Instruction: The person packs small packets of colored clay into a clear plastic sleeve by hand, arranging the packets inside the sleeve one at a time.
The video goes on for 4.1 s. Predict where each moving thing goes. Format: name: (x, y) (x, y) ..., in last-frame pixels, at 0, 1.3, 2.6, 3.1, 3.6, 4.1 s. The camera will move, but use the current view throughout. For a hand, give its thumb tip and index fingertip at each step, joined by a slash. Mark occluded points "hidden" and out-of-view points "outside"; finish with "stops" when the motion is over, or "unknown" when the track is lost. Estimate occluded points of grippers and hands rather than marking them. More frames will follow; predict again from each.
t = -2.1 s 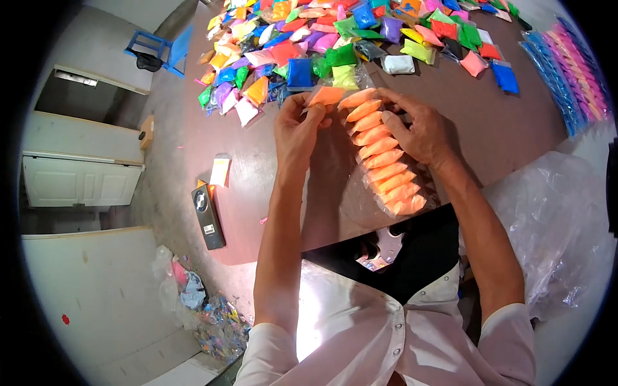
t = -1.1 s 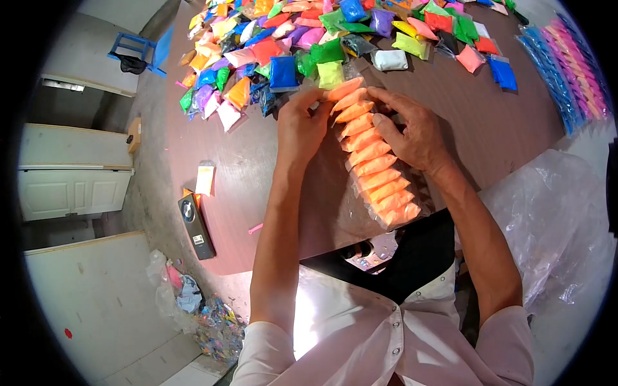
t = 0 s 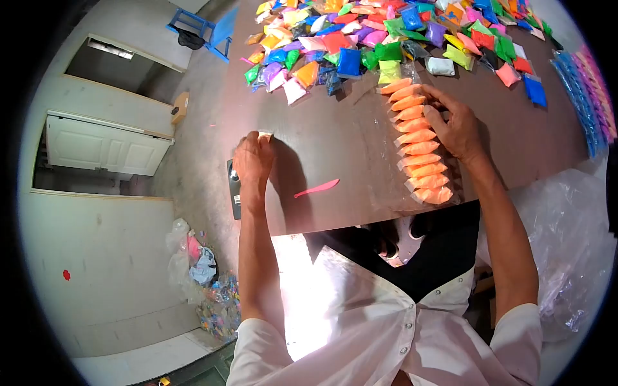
orange clay packet: (396, 86) (396, 86) (414, 83) (415, 89) hidden hidden
orange clay packet: (264, 137) (366, 85) (412, 71) (414, 79) hidden hidden
left hand: (261, 136)/(257, 132) (357, 92)/(354, 87) (391, 85)/(396, 78) (414, 212)/(396, 178) (370, 192)/(349, 153) (400, 191)/(378, 146)
right hand: (427, 109)/(421, 87) (429, 108)/(424, 89) (426, 85)/(421, 67) (432, 88)/(429, 75) (477, 144)/(482, 132) (479, 134)/(479, 119)

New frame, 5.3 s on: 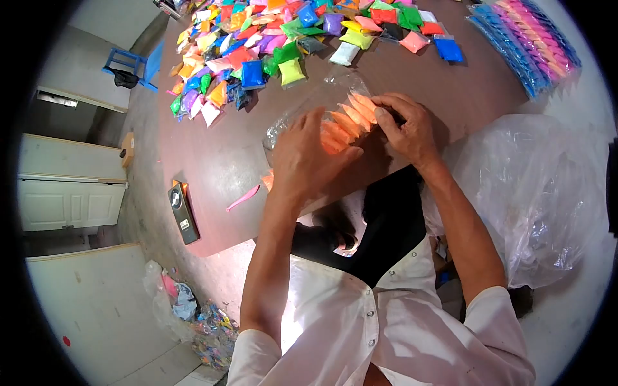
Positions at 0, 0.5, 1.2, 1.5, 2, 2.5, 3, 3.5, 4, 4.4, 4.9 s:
clear plastic sleeve of orange clay packets: (328, 138) (336, 134) (331, 155) (324, 154) (323, 156) (310, 166) (309, 170) (303, 175) (308, 174) (317, 167) (319, 166)
left hand: (349, 147)/(322, 107) (367, 143)/(340, 108) (333, 132)/(315, 108) (298, 188)/(279, 167) (277, 186)/(271, 179) (274, 184)/(271, 181) (268, 177)/(269, 177) (286, 171)/(280, 161) (288, 171)/(287, 166) (289, 169)/(286, 163) (296, 162)/(293, 160)
right hand: (380, 111)/(377, 101) (381, 111)/(378, 102) (382, 113)/(381, 105) (380, 113)/(378, 106) (381, 112)/(380, 105) (331, 129)/(321, 109) (332, 135)/(338, 131) (298, 164)/(297, 155) (302, 153)/(301, 145) (340, 134)/(343, 128) (339, 134)/(342, 128)

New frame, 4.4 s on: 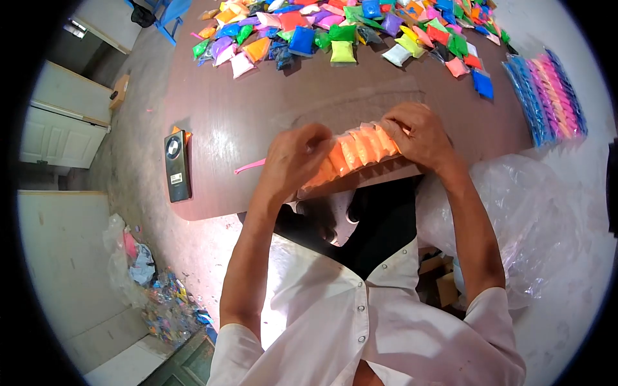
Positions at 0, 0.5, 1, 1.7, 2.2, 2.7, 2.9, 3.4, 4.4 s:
left hand: (330, 143)/(326, 136) (340, 139)/(335, 135) (293, 115)/(274, 105) (299, 149)/(303, 146) (303, 176)/(311, 170) (306, 179)/(311, 173) (307, 179)/(311, 173) (303, 177)/(307, 172) (300, 176)/(304, 170)
right hand: (387, 125)/(390, 121) (387, 124)/(390, 120) (361, 163)/(361, 143) (351, 174)/(359, 140) (353, 173)/(359, 139) (376, 169)/(380, 144) (413, 143)/(415, 123) (419, 126)/(420, 117) (425, 127)/(425, 122)

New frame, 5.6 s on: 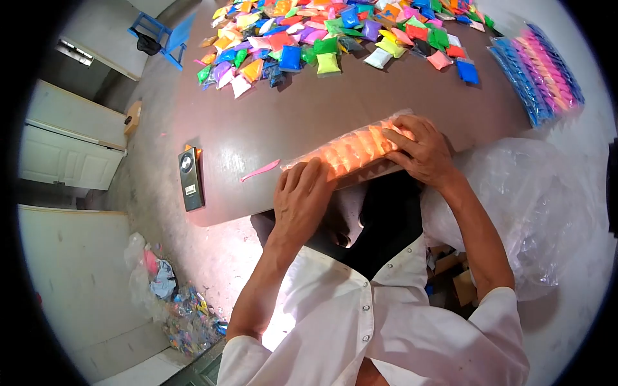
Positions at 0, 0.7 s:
clear plastic sleeve of orange clay packets: (353, 152) (362, 160)
left hand: (329, 184)/(327, 165) (304, 188)/(303, 170)
right hand: (392, 154)/(387, 132) (405, 177)/(401, 149)

